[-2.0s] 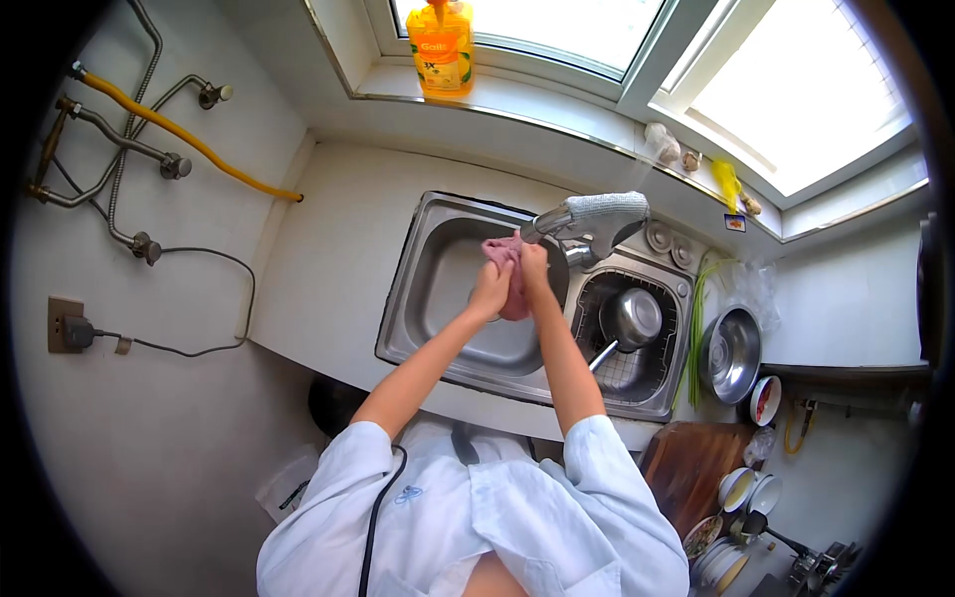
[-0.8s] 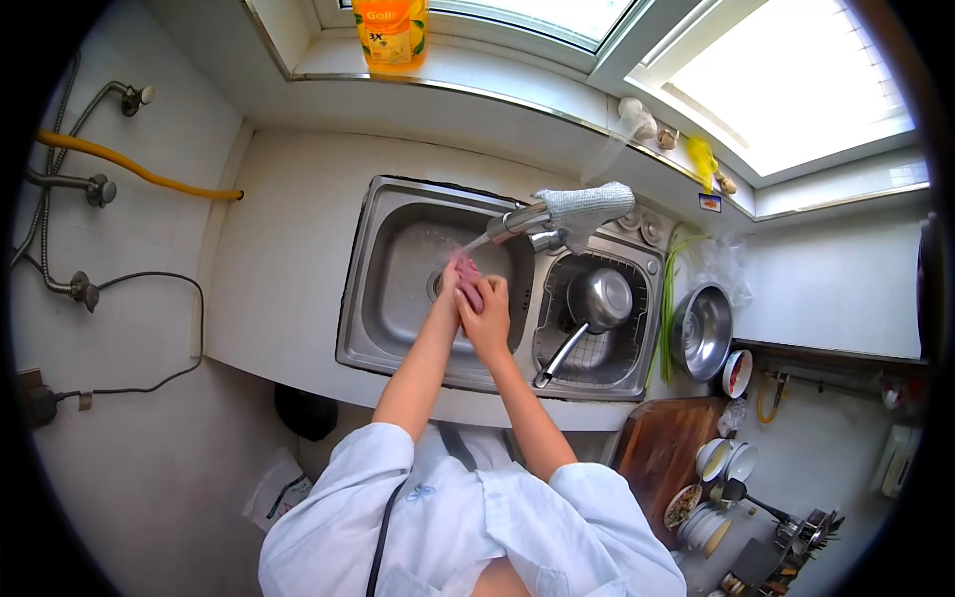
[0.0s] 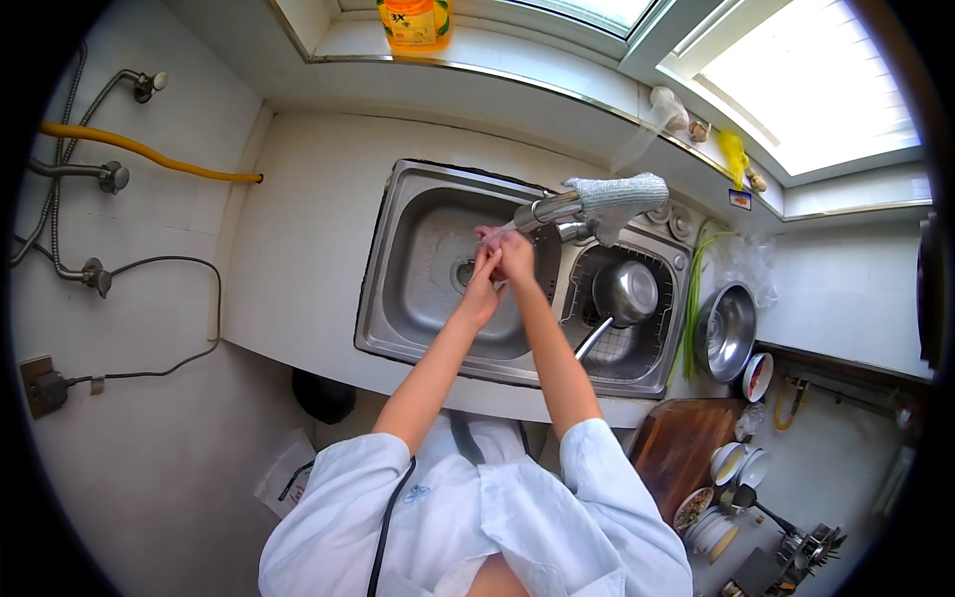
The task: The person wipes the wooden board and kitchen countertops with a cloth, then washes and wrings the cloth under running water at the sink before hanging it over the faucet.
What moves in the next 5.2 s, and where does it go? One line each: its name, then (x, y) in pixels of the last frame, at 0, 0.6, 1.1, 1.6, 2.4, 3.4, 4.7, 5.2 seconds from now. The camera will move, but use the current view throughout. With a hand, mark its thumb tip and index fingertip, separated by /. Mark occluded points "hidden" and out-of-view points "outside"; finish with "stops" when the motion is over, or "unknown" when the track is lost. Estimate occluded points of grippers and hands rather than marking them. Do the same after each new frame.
pink cloth: (491, 242) (488, 251) (491, 261) (489, 252) (471, 257) (499, 275) hidden (480, 277)
left hand: (496, 254)/(489, 240) (478, 246)/(498, 247) (464, 249)/(480, 254) (472, 235)/(484, 240) (476, 260)/(483, 259) (491, 248)/(485, 247) stops
right hand: (495, 237)/(489, 228) (476, 261)/(487, 247) (513, 224)/(506, 233) (478, 269)/(472, 250) (489, 242)/(491, 216) (473, 267)/(493, 273) (490, 251)/(497, 246) (471, 279)/(487, 279)

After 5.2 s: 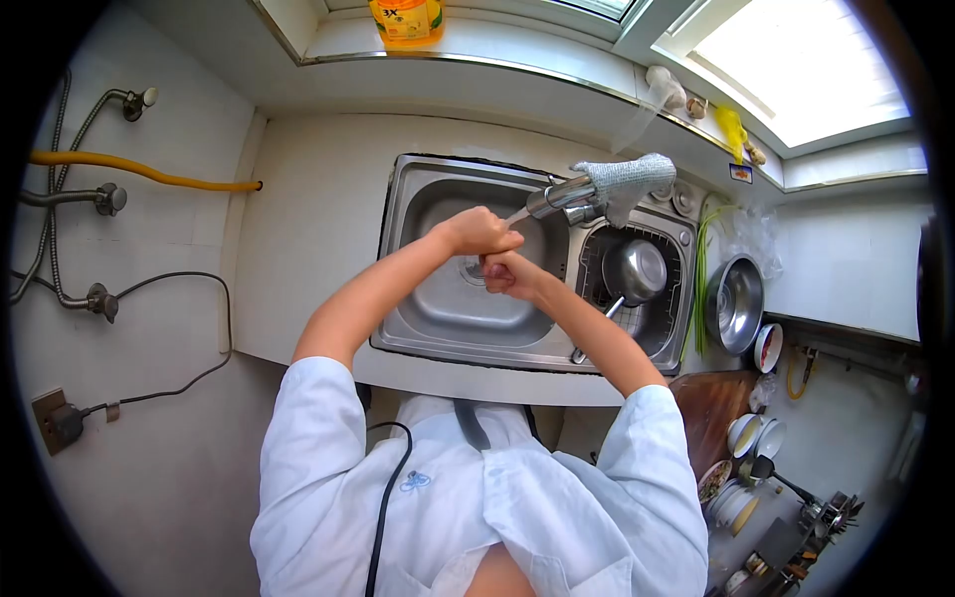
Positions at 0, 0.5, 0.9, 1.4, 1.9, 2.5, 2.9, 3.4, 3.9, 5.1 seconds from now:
pink cloth: (494, 266) (467, 242) (467, 246) (498, 267) (493, 267) (486, 287) (483, 250) (485, 276) (515, 305) (491, 278)
left hand: (503, 242)/(500, 238) (482, 258)/(475, 236) (460, 239)/(458, 217) (456, 257)/(459, 242) (478, 238)/(459, 244) (484, 268)/(483, 251) (464, 244)/(462, 224) (452, 260)/(467, 239) (479, 286)/(486, 271) (500, 304)/(489, 260)
right hand: (485, 269)/(501, 267) (567, 192)/(545, 190) (493, 230)/(495, 226) (535, 259)/(535, 246) (507, 256)/(501, 238) (504, 274)/(497, 251) (522, 259)/(516, 234) (523, 279)/(526, 253) (551, 277)/(546, 271) (506, 298)/(495, 275)

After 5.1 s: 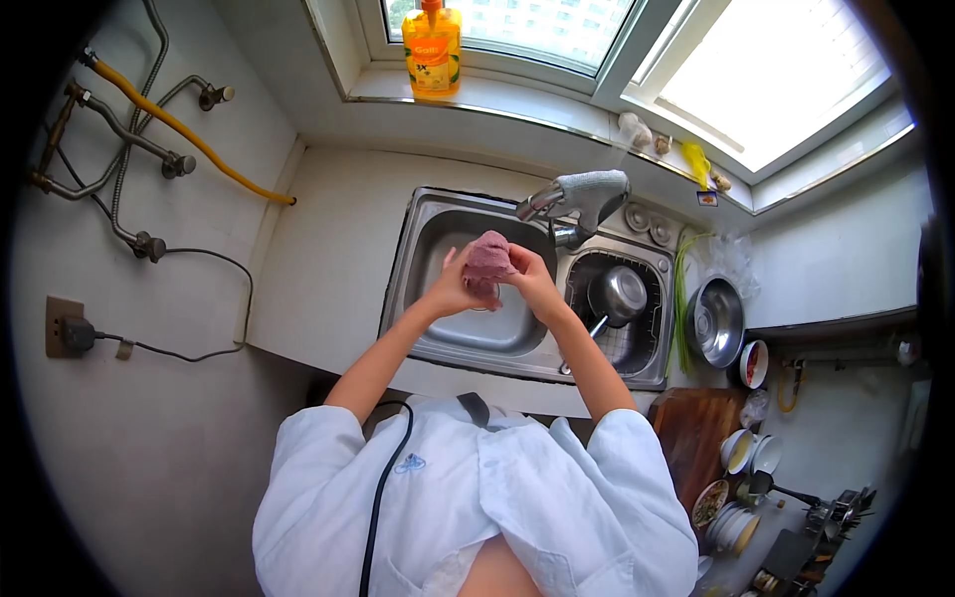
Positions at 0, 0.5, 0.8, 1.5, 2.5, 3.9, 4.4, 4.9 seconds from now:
pink cloth: (486, 263) (495, 265) (502, 251) (501, 280) (504, 278) hidden hidden hidden
left hand: (494, 290)/(485, 255) (507, 296)/(494, 293) (503, 253)/(494, 246) (493, 286)/(491, 281) (512, 259)/(503, 254) (501, 281)/(496, 279) (518, 259)/(510, 252) (495, 318)/(483, 306)
right hand: (497, 269)/(489, 255) (515, 263)/(518, 256) (501, 269)/(508, 272) (515, 292)/(522, 276) (486, 276)/(504, 287) (505, 286)/(510, 285) (497, 285)/(507, 285) (507, 297)/(502, 284)

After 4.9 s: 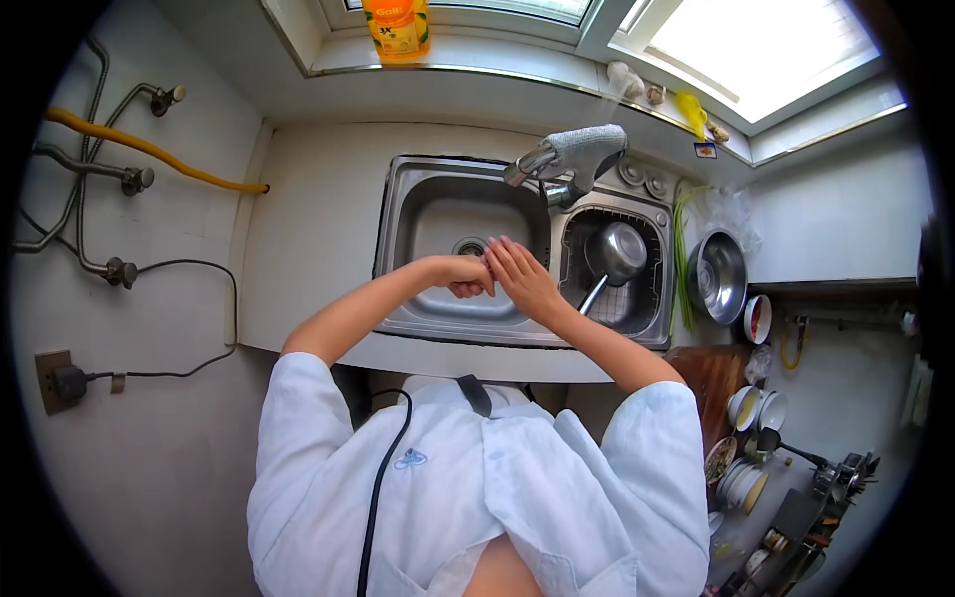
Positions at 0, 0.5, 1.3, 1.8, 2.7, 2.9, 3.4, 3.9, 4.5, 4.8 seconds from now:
pink cloth: hidden (504, 268) (489, 261) (467, 252) (470, 259) (460, 262) (498, 252) (515, 233) (556, 123) (561, 166)
left hand: (490, 293)/(476, 281) (496, 269)/(491, 264) (475, 270)/(476, 255) (456, 221)/(446, 222) (465, 241)/(475, 241) (470, 233)/(482, 233) (449, 220)/(462, 216) (483, 235)/(485, 230) (510, 86)/(497, 66) (580, 172)/(584, 120)
right hand: (502, 271)/(495, 258) (504, 275)/(506, 268) (488, 274)/(494, 251) (512, 268)/(516, 255) (498, 266)/(495, 242) (501, 249)/(501, 240) (512, 218)/(508, 220) (572, 257)/(568, 245) (652, 92)/(665, 72) (598, 131)/(597, 114)

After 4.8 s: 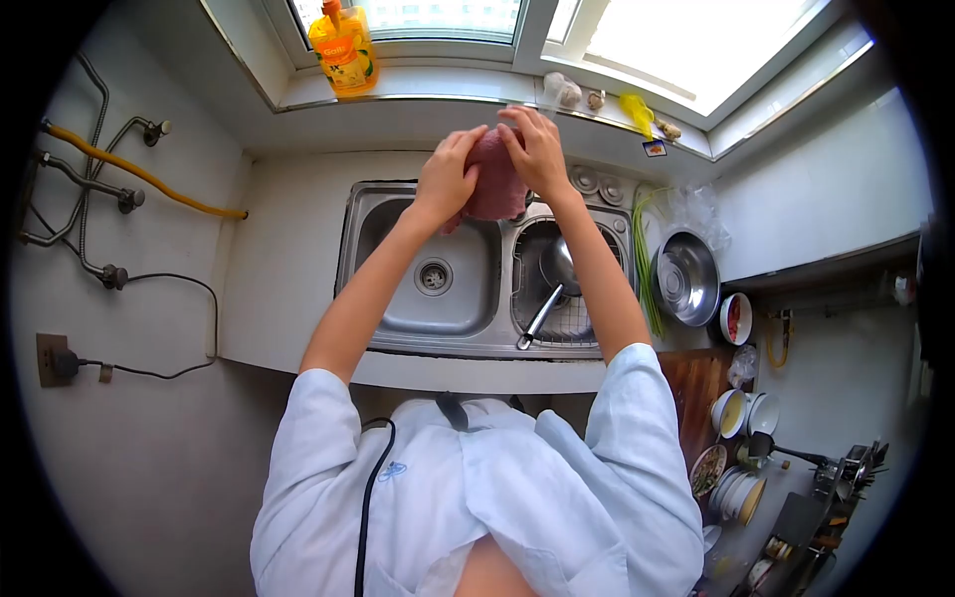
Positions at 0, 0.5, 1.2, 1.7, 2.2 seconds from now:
left hand: (487, 173)/(485, 124) (469, 178)/(462, 128) (451, 347)/(452, 333) (540, 328)/(541, 300) (526, 337)/(532, 317)
right hand: (500, 132)/(501, 117) (518, 186)/(536, 144) (456, 336)/(469, 320) (542, 313)/(563, 307) (533, 313)/(536, 309)

